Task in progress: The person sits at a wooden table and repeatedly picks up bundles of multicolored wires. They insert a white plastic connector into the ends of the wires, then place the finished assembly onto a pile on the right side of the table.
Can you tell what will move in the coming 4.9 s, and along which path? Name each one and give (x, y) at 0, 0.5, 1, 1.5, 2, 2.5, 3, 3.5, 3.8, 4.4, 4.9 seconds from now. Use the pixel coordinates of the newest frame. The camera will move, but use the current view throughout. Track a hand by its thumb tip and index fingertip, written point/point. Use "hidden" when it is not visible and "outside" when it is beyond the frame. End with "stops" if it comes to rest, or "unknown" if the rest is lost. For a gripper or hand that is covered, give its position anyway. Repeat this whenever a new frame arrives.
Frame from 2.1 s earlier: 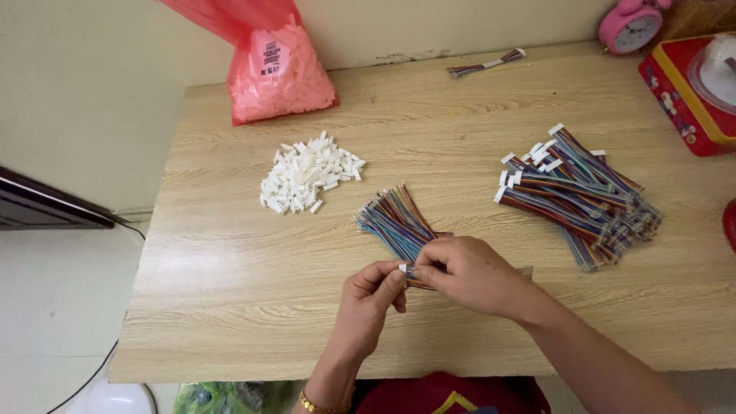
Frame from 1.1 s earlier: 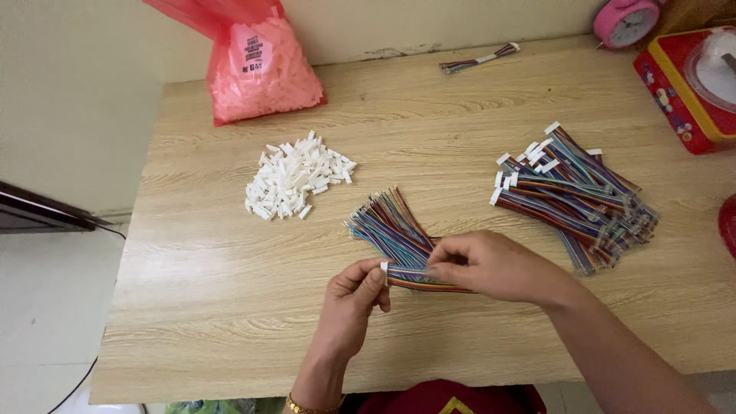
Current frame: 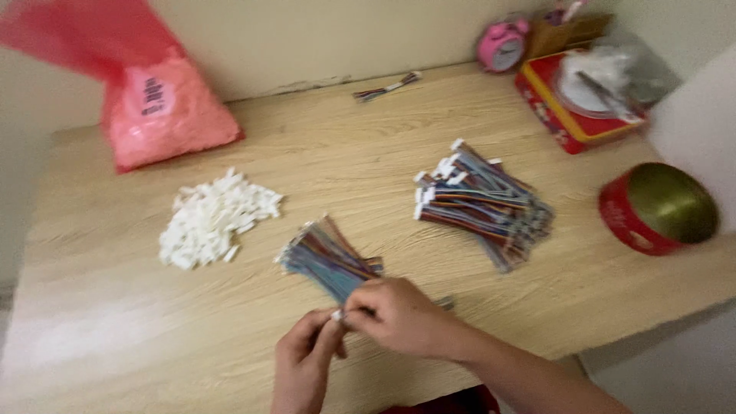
multicolored wire bundle with white connector: (393, 310) (434, 236) stops
multicolored wire bundle: hidden hidden (358, 252) (313, 269) (308, 276) (312, 279) (314, 282) (343, 289) (329, 297) (346, 289) (357, 289)
left hand: (337, 324)/(345, 319) (301, 329)/(301, 306) (317, 332)/(319, 313) (347, 294)/(358, 288) (333, 294)/(347, 302) (327, 291)/(344, 291) (317, 290)/(333, 299) (272, 285)/(286, 281) (300, 282)/(312, 279) (314, 287)/(329, 283) (303, 289)/(320, 314)
right hand: (347, 321)/(354, 318) (379, 293)/(380, 267) (389, 265)/(385, 256) (379, 280)/(366, 280) (367, 298)/(364, 305) (373, 296)/(371, 304) (376, 295)/(372, 302) (397, 289)/(395, 301) (352, 300)/(345, 279) (332, 294)/(329, 298) (344, 298)/(349, 305)

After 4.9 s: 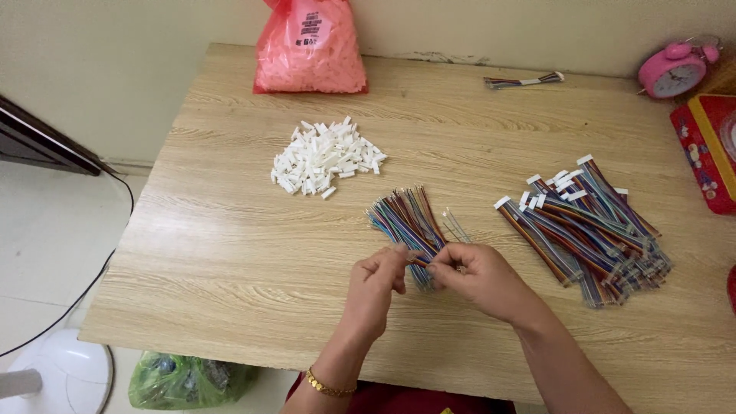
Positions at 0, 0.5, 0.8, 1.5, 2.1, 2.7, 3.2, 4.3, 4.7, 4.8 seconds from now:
left hand: (399, 245)/(405, 273) (416, 260)/(423, 265) (396, 249)/(418, 252) (413, 261)/(420, 258) (417, 261)/(423, 260) (418, 264)/(422, 262) (417, 261)/(422, 264) (416, 263)/(422, 267) (414, 256)/(418, 265) (411, 253)/(412, 262)

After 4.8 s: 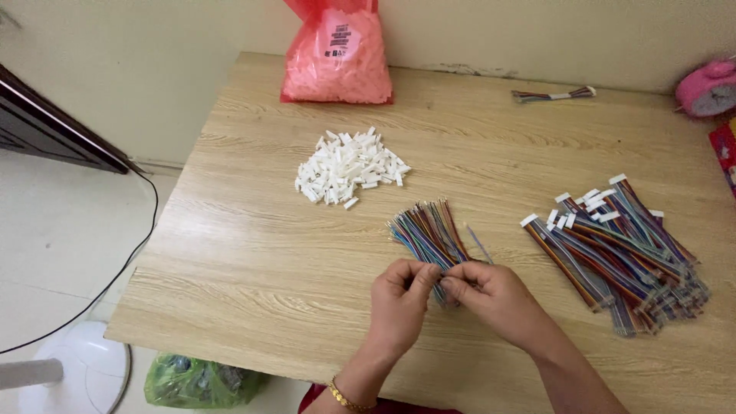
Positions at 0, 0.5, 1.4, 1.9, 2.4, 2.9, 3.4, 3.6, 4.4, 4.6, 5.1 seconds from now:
multicolored wire bundle: (473, 282) (472, 265) (486, 262) (508, 291) (513, 310) (509, 313) (534, 326) (536, 327) (538, 328) stops
small white plastic connector: hidden hidden hidden (453, 281) (440, 285) (444, 296) (448, 293) (449, 294) stops
left hand: (434, 269)/(434, 277) (372, 212)/(369, 208) (413, 256)/(427, 239) (454, 292)/(461, 261) (444, 293)/(445, 284) (434, 289)/(445, 287) (441, 293)/(451, 279) (444, 294)/(454, 279) (450, 300)/(458, 284) stops
right hand: (447, 283)/(445, 289) (447, 264)/(442, 268) (463, 259)/(455, 268) (477, 286)/(470, 297) (489, 305)/(479, 313) (480, 306)/(473, 312) (479, 317)/(491, 320) (481, 320)/(487, 317) (483, 321)/(488, 318) (482, 323)/(488, 320) (481, 322)/(492, 324)

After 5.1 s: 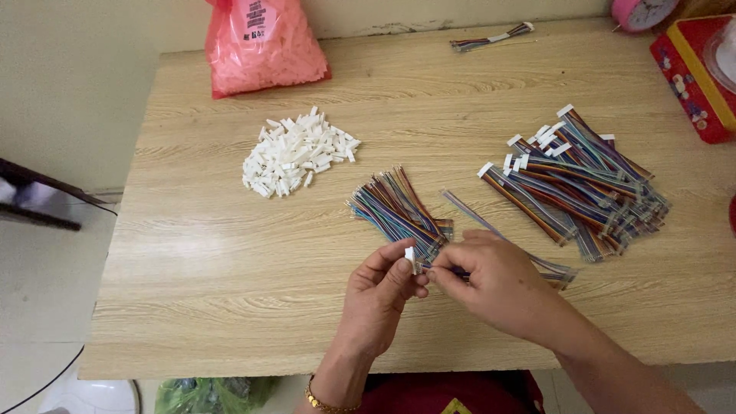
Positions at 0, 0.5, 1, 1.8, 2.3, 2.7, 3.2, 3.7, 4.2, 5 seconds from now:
multicolored wire bundle: (496, 273) (499, 275) (498, 272) (500, 271) (505, 268) (496, 262) (496, 261) (451, 262) (425, 255) (445, 256)
small white plastic connector: (411, 259) (414, 261) (415, 261) (417, 264) (423, 266) (418, 263) (420, 266) (386, 254) (352, 249) (377, 252)
left hand: (405, 262)/(414, 244) (411, 266)/(418, 246) (413, 266)/(419, 247) (417, 269)/(421, 250) (423, 272)/(427, 251) (418, 270)/(423, 261) (422, 272)/(428, 266) (387, 261)/(394, 255) (353, 254)/(359, 242) (471, 272)/(462, 251)
right hand: (437, 277)/(448, 276) (438, 278)/(447, 277) (438, 275)/(445, 276) (440, 276)/(444, 274) (439, 277)/(447, 273) (437, 278)/(447, 278) (434, 277)/(447, 278) (433, 279)/(423, 260) (480, 255)/(477, 251) (477, 265)/(467, 269)

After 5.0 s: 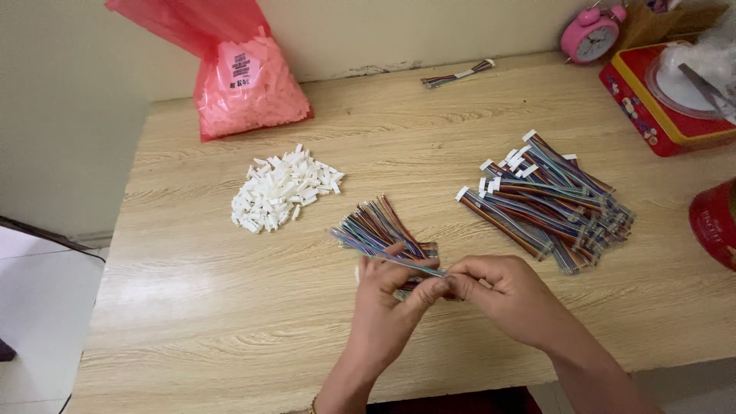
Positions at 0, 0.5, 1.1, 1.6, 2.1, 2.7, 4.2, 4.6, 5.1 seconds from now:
multicolored wire bundle: (421, 275) (416, 278) (446, 281) (452, 282) (445, 287) (453, 293) stops
small white plastic connector: (358, 275) hidden hidden hidden hidden hidden (403, 278) stops
left hand: (445, 287)/(436, 268) (438, 279)/(443, 279) (378, 264)/(387, 270) (412, 271)/(418, 276) (377, 262)/(411, 272) (407, 277)/(413, 282) (400, 273)/(407, 273) stops
right hand: (451, 281)/(443, 286) (450, 284)/(442, 281) (503, 272)/(494, 283) (423, 277)/(419, 276) (428, 279)/(432, 287) (421, 280)/(415, 284) (443, 260)/(441, 267) (425, 279)/(435, 284) (424, 283)/(434, 289)

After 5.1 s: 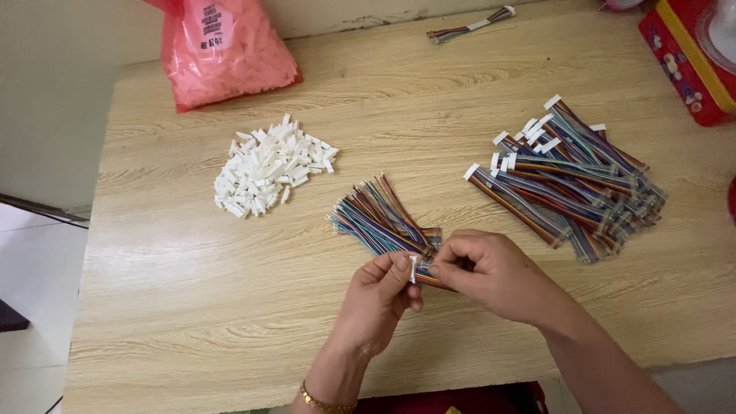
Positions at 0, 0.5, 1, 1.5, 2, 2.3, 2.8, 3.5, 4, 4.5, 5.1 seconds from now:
multicolored wire bundle: (471, 282) (477, 280) (478, 280) (478, 284) (478, 284) (479, 281) (483, 283) (494, 284) (485, 293) (483, 299) (480, 302)
small white plastic connector: (413, 269) (415, 269) (415, 270) (415, 274) (415, 274) (415, 272) (418, 273) (422, 278) (422, 286) (418, 294) (415, 294)
left hand: (405, 258)/(418, 263) (407, 259)/(421, 269) (405, 260)/(423, 271) (408, 265)/(424, 276) (410, 266)/(424, 277) (405, 263)/(423, 275) (412, 267)/(426, 273) (422, 277)/(431, 280) (417, 283)/(425, 286) (415, 295)/(421, 298) (412, 298)/(418, 301)
right hand: (434, 271)/(445, 278) (438, 275)/(449, 275) (438, 275)/(448, 275) (437, 282)/(448, 280) (438, 277)/(446, 277) (435, 273)/(447, 278) (439, 276)/(447, 280) (434, 283)/(448, 279) (434, 289)/(440, 286) (428, 300)/(436, 298) (424, 299)/(433, 301)

